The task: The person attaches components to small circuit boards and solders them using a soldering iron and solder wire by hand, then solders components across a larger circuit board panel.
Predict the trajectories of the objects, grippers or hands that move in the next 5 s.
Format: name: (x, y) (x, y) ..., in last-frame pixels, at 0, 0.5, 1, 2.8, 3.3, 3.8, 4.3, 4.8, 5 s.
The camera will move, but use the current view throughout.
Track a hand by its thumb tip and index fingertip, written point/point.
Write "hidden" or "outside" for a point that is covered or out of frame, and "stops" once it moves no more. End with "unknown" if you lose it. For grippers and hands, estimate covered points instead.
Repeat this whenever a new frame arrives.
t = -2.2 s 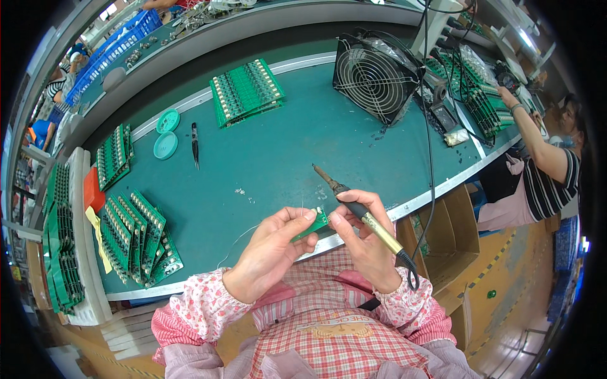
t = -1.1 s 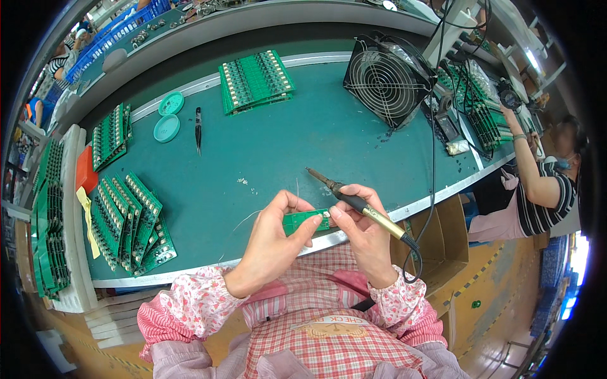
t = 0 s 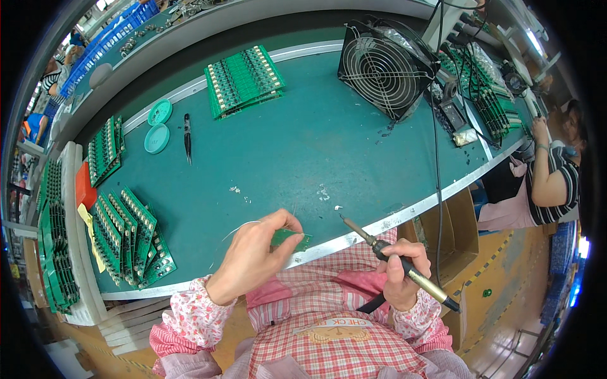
soldering iron: (395, 259) (368, 279) (366, 279) (378, 271) (332, 251) (328, 250) (339, 244) (327, 236) (336, 241)
small green circuit board: (289, 240) (294, 237) (293, 238) (247, 220) (248, 217) (250, 216) (244, 213) stops
thin solder wire: (245, 224) (248, 221) (249, 222) (204, 216) (235, 188) (245, 187) (219, 187) (205, 241) (202, 230)
left hand: (299, 240)/(293, 234) (299, 236)/(294, 226) (299, 237)/(295, 228) (248, 216)/(242, 206) (253, 216)/(246, 210) (254, 214)/(248, 209) (230, 199)/(226, 205) (248, 247)/(237, 244) (244, 228)/(233, 236)
right hand: (382, 258)/(386, 250) (349, 278)/(359, 268) (348, 278)/(356, 269) (355, 269)/(364, 259) (312, 252)/(317, 241) (305, 252)/(313, 239) (316, 246)/(323, 236) (304, 245)/(298, 235) (317, 240)/(320, 236)

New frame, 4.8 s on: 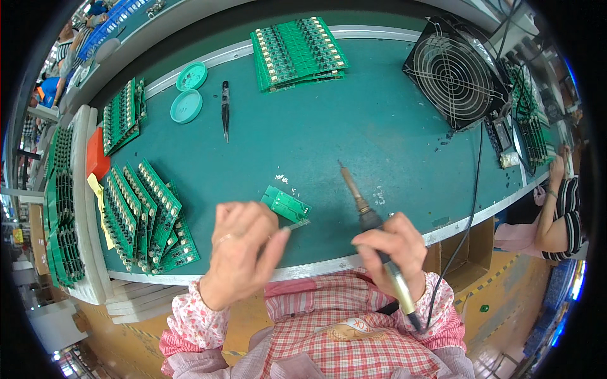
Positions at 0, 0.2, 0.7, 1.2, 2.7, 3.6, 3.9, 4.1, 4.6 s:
soldering iron: (379, 246) (389, 253) (379, 252) (375, 256) (401, 268) (408, 276) (412, 268) (407, 265) (403, 263)
small green circuit board: (285, 205) (287, 205) (288, 205) (289, 207) (259, 215) (316, 223) (322, 224) stops
thin solder wire: (239, 235) (236, 221) (242, 216) (244, 213) (230, 206) (287, 215) (272, 238) stops
left hand: (288, 245)/(276, 241) (284, 222)/(272, 231) (291, 225)/(278, 232) (290, 222)/(278, 225) (253, 207)/(253, 200) (305, 224)/(298, 208) (315, 233)/(313, 237) (317, 237)/(313, 242) (321, 235)/(315, 239)
right hand: (352, 251)/(351, 242) (370, 250)/(373, 246) (356, 249)/(359, 243) (355, 251)/(358, 245) (382, 264)/(388, 257) (388, 274)/(397, 262) (394, 264)/(399, 255) (389, 259)/(392, 252) (383, 258)/(388, 251)

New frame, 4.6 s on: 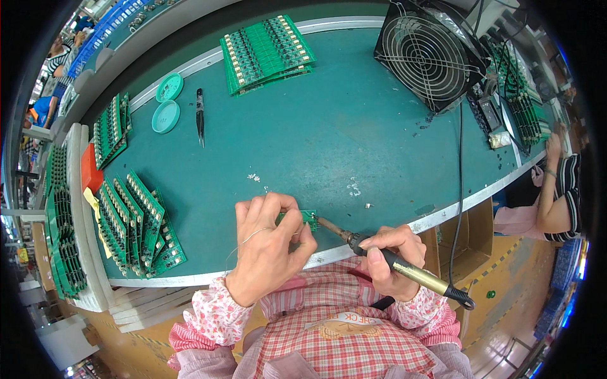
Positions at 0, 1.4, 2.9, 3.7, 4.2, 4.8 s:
soldering iron: (383, 256) (413, 271) (377, 265) (372, 269) (374, 269) (389, 285)
small green circuit board: (301, 220) (306, 202) (290, 223) (290, 222) (284, 226) (284, 213)
thin solder wire: (253, 233) (249, 286) (237, 236) (242, 233) (236, 228) hidden
left hand: (299, 231)/(292, 236) (281, 227)/(306, 217) (286, 232)/(280, 235) (291, 230)/(283, 233) (287, 229)/(276, 221) (271, 224)/(273, 221)
right hand: (362, 251)/(367, 244) (390, 266)/(401, 259) (357, 263)/(361, 254) (349, 265)/(353, 258) (350, 263)/(354, 256) (366, 278)/(375, 272)

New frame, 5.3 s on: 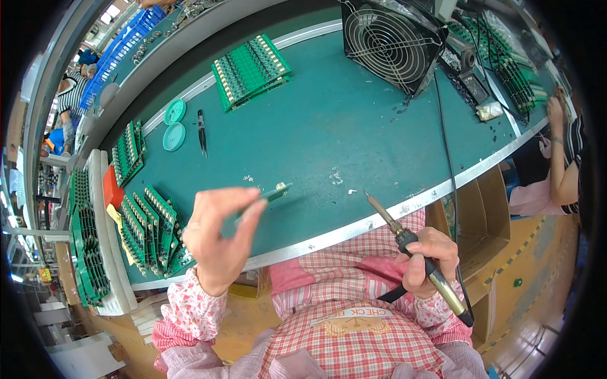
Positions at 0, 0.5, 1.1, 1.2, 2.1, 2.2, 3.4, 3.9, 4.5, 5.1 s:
soldering iron: (422, 259) (408, 252) (400, 250) (396, 250) (380, 251) (378, 252) (374, 275) (425, 262) (407, 261) (527, 149)
small green circuit board: (267, 198) (270, 207) (306, 222) (306, 222) (314, 220) (315, 220) (305, 221) (296, 211) (272, 205) (294, 179)
thin solder wire: hidden (244, 203) (267, 221) (257, 231) (275, 235) (275, 233) (266, 223) (243, 260) (233, 206) (222, 206)
left hand: (261, 209)/(263, 200) (259, 200)/(259, 195) (297, 222)/(288, 202) (293, 222)/(284, 204) (314, 231)/(308, 230) (314, 231)/(309, 227) (300, 224)/(286, 216) (278, 227)/(292, 220) (256, 197)/(256, 196) (257, 184)/(257, 173)
right hand: (403, 256)/(415, 245) (386, 248)/(393, 238) (381, 250)/(387, 241) (380, 251)/(386, 242) (366, 256)/(371, 249) (365, 258)/(370, 250) (356, 268)/(358, 261) (407, 265)/(418, 255) (388, 258)/(397, 248) (526, 141)/(517, 133)

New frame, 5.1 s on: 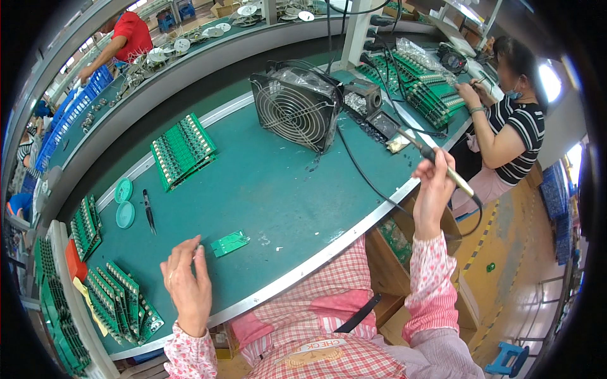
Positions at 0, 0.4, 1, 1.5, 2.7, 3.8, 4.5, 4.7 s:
soldering iron: (438, 161) (406, 107) (389, 108) stops
small green circuit board: (229, 244) (229, 244) (231, 238) (246, 234) (245, 248) stops
thin solder wire: (175, 273) (169, 272) (197, 255) (219, 225) (230, 237) hidden hidden hidden
tiny white component: (278, 248) (278, 248) (278, 246) (289, 226) (263, 244) (263, 248) stops
left hand: (200, 251)/(199, 241) (199, 242)/(204, 256) (235, 248)/(229, 238) (239, 225)/(242, 226) (251, 239)/(251, 238) (252, 241)/(252, 240) (257, 250)/(255, 242) (259, 254)/(258, 243)
right hand: (440, 153)/(431, 148) (403, 98)/(395, 99) (290, 246)/(288, 236) (298, 230)/(295, 222) (280, 244)/(278, 237) (281, 248)/(280, 241) (283, 250)/(285, 244) (289, 253)/(287, 247)

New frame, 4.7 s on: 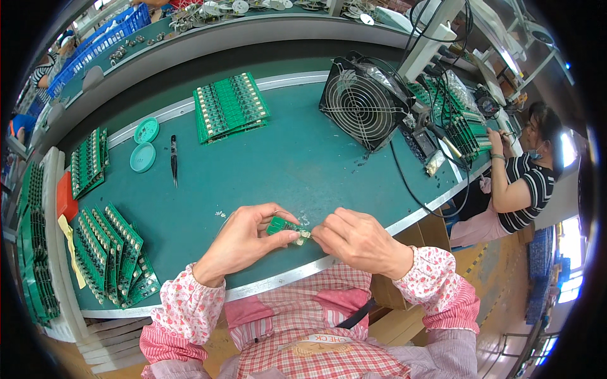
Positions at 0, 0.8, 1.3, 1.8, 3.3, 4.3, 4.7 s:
tiny white component: (307, 234) (307, 239) (305, 239) (322, 225) (307, 224) (303, 220) (298, 223)
left hand: (297, 236)/(295, 224) (296, 241)/(295, 232) (293, 244)/(294, 233) (289, 228)/(286, 216) (290, 223)/(285, 215) (284, 219)/(279, 211) (284, 220)/(279, 213)
right hand: (324, 240)/(325, 234) (328, 250)/(326, 243) (328, 250)/(327, 245) (327, 232)/(326, 224) (309, 226)/(318, 206) (311, 223)/(317, 217) (304, 226)/(308, 226)

